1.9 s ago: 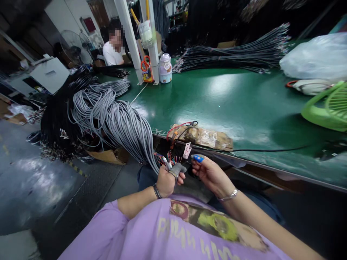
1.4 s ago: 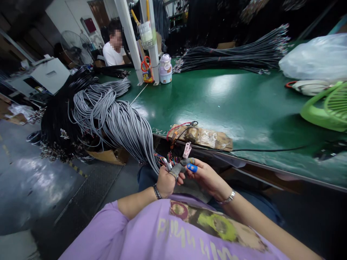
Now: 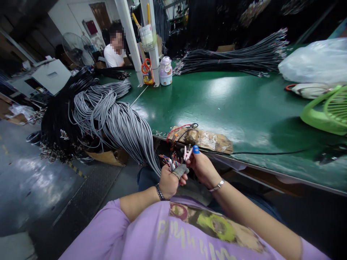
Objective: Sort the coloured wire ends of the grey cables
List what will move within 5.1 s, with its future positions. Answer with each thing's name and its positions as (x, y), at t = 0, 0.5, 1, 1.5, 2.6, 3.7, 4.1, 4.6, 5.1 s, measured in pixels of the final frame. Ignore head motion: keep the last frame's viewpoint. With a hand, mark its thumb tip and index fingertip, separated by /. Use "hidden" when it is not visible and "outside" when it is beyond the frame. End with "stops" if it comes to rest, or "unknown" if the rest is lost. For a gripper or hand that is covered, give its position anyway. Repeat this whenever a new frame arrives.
bunch of grey cables with coloured wire ends: (171, 165) (173, 165) (175, 165) (186, 175) (177, 174) (169, 167) (177, 167) (174, 167) (177, 169)
left hand: (186, 164)/(186, 171) (187, 165)/(187, 172) (189, 167)/(190, 171) (199, 185)/(195, 186) (190, 179)/(188, 190) (184, 170)/(181, 176) (192, 175)/(186, 181) (188, 172)/(184, 177) (191, 176)/(185, 177)
right hand: (193, 147)/(186, 157) (193, 145)/(184, 153) (200, 158)/(196, 160) (191, 180)/(189, 175) (188, 176)/(189, 176) (183, 169)/(184, 170) (182, 168)/(183, 171) (187, 168)/(187, 171) (184, 171)/(186, 174)

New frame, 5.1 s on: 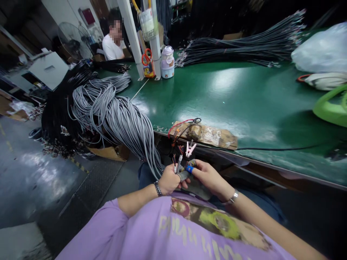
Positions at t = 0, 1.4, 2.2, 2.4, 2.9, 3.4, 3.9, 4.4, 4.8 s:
bunch of grey cables with coloured wire ends: (178, 165) (174, 163) (173, 163) (173, 163) (174, 163) (173, 157) (177, 155) (177, 156) (177, 160)
left hand: (193, 172)/(187, 173) (189, 167)/(186, 175) (187, 166)/(183, 172) (187, 167)/(183, 173) (187, 167)/(184, 175) (188, 164)/(185, 170) (192, 160)/(190, 167) (192, 163)/(189, 170) (193, 167)/(189, 174)
right hand: (186, 167)/(188, 170) (185, 164)/(187, 168) (186, 162)/(188, 167) (186, 163)/(187, 165) (188, 160)/(191, 156) (195, 146)/(188, 152) (195, 141)/(189, 149) (198, 140)/(187, 148) (194, 143)/(187, 150)

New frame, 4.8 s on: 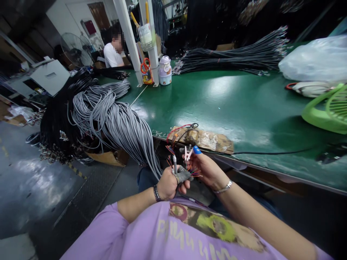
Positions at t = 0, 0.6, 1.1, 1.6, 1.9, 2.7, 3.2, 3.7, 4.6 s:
left hand: (191, 172)/(187, 178) (191, 166)/(187, 172) (189, 171)/(185, 178) (186, 168)/(184, 176) (193, 176)/(188, 183) (185, 167)/(183, 174) (186, 166)/(184, 173) (188, 164)/(186, 172) (189, 169)/(185, 172)
right hand: (191, 147)/(185, 155) (190, 144)/(184, 154) (188, 167)/(186, 170) (185, 168)/(188, 171) (183, 171)/(186, 174) (186, 167)/(188, 170) (196, 150)/(186, 158) (191, 145)/(185, 153) (189, 144)/(183, 151)

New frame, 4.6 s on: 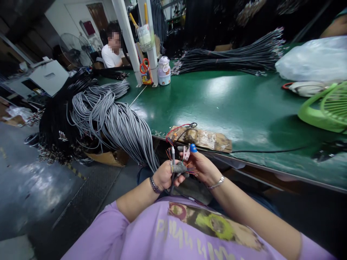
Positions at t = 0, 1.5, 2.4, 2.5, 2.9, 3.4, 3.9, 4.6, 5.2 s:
bunch of grey cables with coloured wire ends: (173, 159) (175, 168) (172, 166) (173, 166) (172, 166) (171, 161) stops
left hand: (188, 167)/(185, 171) (188, 171)/(185, 179) (186, 169)/(183, 178) (186, 170)/(184, 177) (184, 169)/(183, 178) (186, 166)/(184, 173) (189, 164)/(187, 171) stops
right hand: (188, 144)/(183, 150) (186, 169)/(188, 172) (183, 165)/(182, 170) (181, 166)/(182, 171) (182, 166)/(185, 170) (192, 149)/(187, 158) (190, 143)/(184, 152) stops

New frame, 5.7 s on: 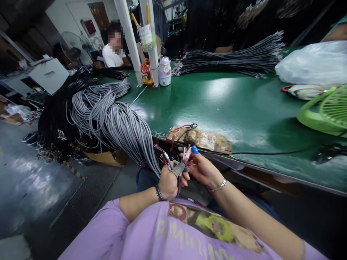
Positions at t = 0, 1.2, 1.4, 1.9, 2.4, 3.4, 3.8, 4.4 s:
bunch of grey cables with coloured wire ends: (169, 162) (172, 168) (181, 173) (174, 165) (172, 166) (172, 167) (172, 166) (171, 165)
left hand: (185, 162)/(185, 170) (186, 169)/(186, 179) (195, 178)/(191, 185) (188, 169)/(188, 177) (188, 171)/(189, 177) (186, 170)/(185, 176) (186, 170)/(185, 176) (184, 167)/(184, 174)
right hand: (192, 148)/(183, 158) (188, 162)/(187, 168) (183, 171)/(185, 174) (190, 168)/(190, 170) (190, 162)/(187, 166) (184, 167)/(187, 171) (183, 166)/(184, 169) (187, 162)/(188, 166)

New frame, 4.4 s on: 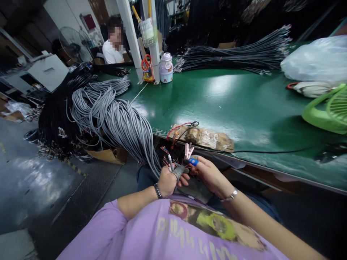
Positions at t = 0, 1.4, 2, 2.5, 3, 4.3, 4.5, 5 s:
right hand: (188, 160)/(189, 164) (183, 163)/(187, 167) (193, 149)/(188, 157) (191, 145)/(179, 154) (196, 151)/(185, 158) (192, 145)/(182, 162) (192, 145)/(182, 160) (191, 145)/(186, 152)

